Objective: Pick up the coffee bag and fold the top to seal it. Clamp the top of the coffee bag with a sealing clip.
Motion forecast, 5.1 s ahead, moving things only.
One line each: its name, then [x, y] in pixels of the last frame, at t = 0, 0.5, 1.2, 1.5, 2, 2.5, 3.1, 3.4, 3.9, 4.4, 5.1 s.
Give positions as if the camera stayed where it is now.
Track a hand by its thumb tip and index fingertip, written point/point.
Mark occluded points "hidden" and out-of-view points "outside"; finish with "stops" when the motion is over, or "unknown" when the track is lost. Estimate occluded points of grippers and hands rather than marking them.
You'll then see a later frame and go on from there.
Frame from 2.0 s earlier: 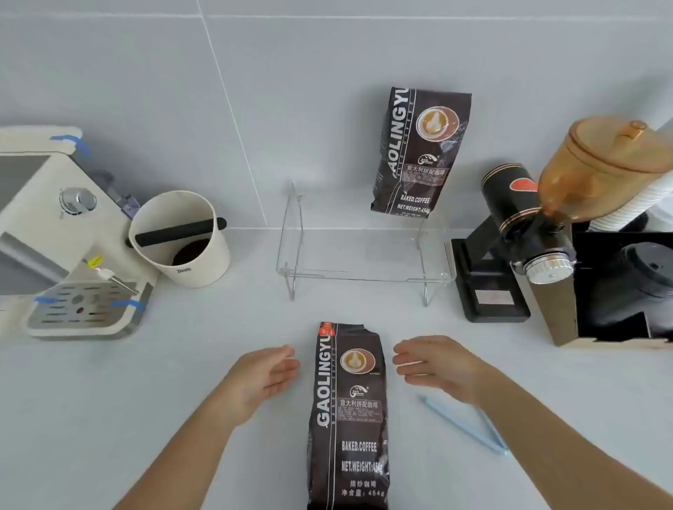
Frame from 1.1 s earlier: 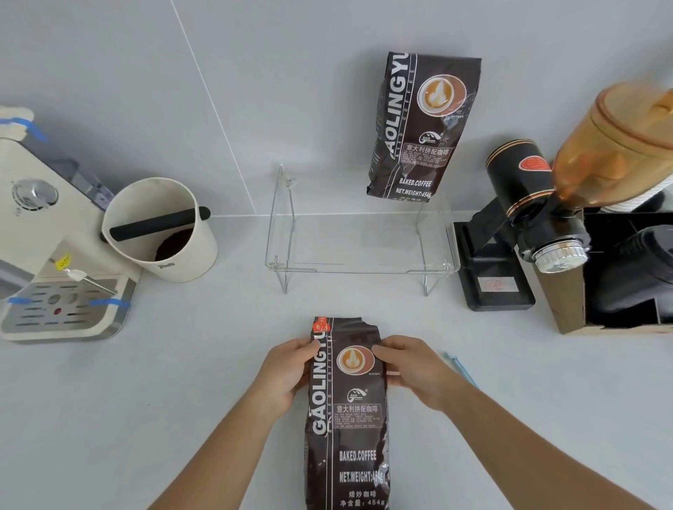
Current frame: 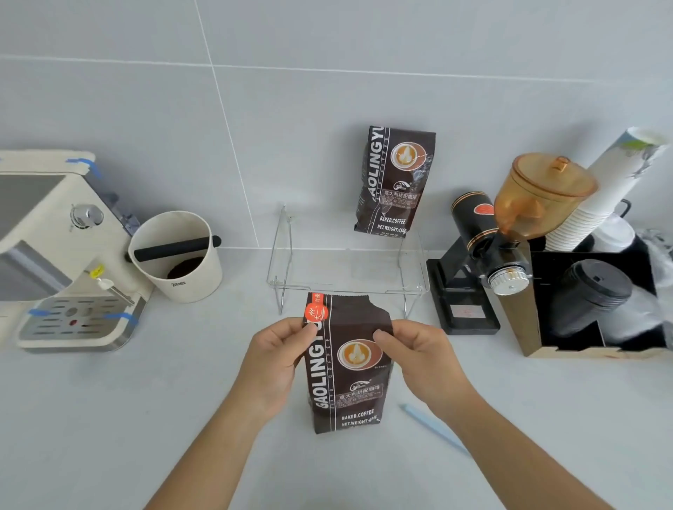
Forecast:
dark brown coffee bag: [348, 368] [361, 367] [357, 361] [357, 363] [355, 370] [355, 370] [358, 378] [357, 379] [354, 372] [361, 382] [359, 378]
light blue sealing clip: [436, 428] [436, 428] [436, 428] [436, 428] [436, 428] [436, 428] [436, 428] [436, 428] [436, 428] [436, 428] [462, 413]
left hand: [317, 329]/[327, 332] [330, 338]/[340, 340] [323, 309]/[337, 322] [330, 322]/[328, 313] [330, 328]/[333, 324] [333, 329]/[339, 320] [337, 346]/[342, 342] [335, 346]/[339, 345] [319, 342]/[325, 338] [323, 347]/[331, 342] [321, 341]/[331, 338]
right hand: [376, 335]/[367, 342] [392, 351]/[378, 348] [382, 322]/[376, 299] [381, 322]/[372, 304] [371, 325]/[364, 329] [370, 324]/[365, 321] [367, 330]/[367, 347] [379, 351]/[370, 351] [407, 342]/[399, 334] [476, 434]/[473, 427] [477, 425]/[477, 436]

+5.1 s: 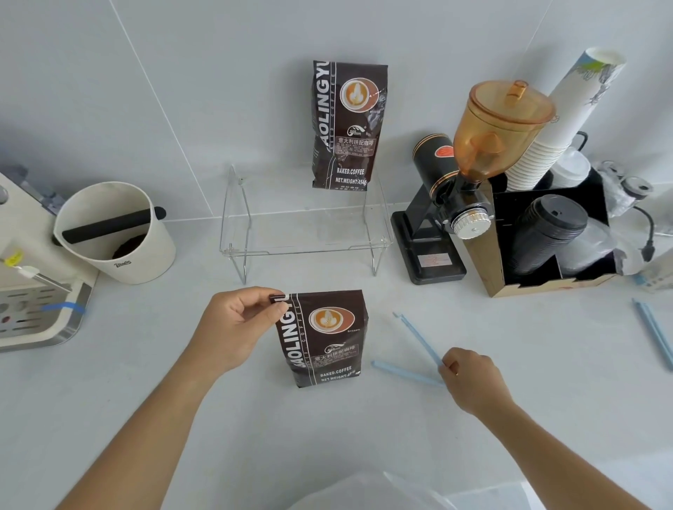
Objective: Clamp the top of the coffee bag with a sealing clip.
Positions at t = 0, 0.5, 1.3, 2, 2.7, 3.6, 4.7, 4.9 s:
light blue sealing clip: [417, 360] [422, 282] [285, 279] [281, 290] [265, 293] [276, 308] [290, 288] [292, 285]
left hand: [282, 306]/[290, 301] [284, 305]/[291, 301] [280, 305]/[290, 295] [280, 305]/[287, 307] [268, 319]/[264, 267] [261, 318]/[272, 301] [282, 337]/[278, 303] [302, 354]/[286, 314]
right hand: [447, 367]/[447, 377] [455, 303]/[450, 301] [360, 279]/[356, 288] [355, 308]/[346, 289] [353, 305]/[342, 293] [353, 311]/[345, 298] [355, 321]/[343, 293] [357, 328]/[345, 296]

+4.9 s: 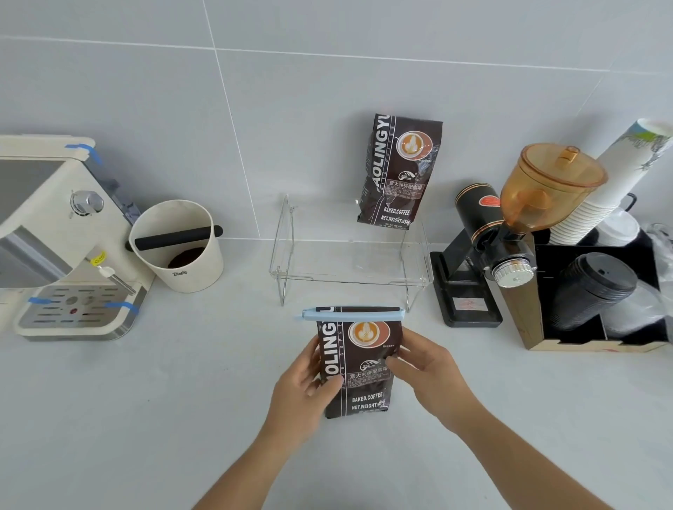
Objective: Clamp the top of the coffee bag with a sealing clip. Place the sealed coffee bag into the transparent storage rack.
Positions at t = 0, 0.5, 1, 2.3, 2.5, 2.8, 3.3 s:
dark brown coffee bag: [359, 362] [357, 365] [360, 349] [319, 167] [320, 176] [325, 175] [325, 174]
light blue sealing clip: [352, 314] [351, 309] [352, 285] [308, 106] [310, 121] [316, 122] [317, 119]
left hand: [336, 382]/[324, 340] [340, 392]/[333, 358] [338, 374]/[331, 341] [305, 183]/[299, 167] [307, 190]/[302, 175] [313, 195]/[306, 176] [313, 200]/[303, 173]
right hand: [392, 362]/[383, 329] [383, 389]/[382, 343] [380, 372]/[381, 325] [337, 196]/[341, 150] [340, 207]/[341, 160] [338, 202]/[345, 161] [337, 203]/[345, 169]

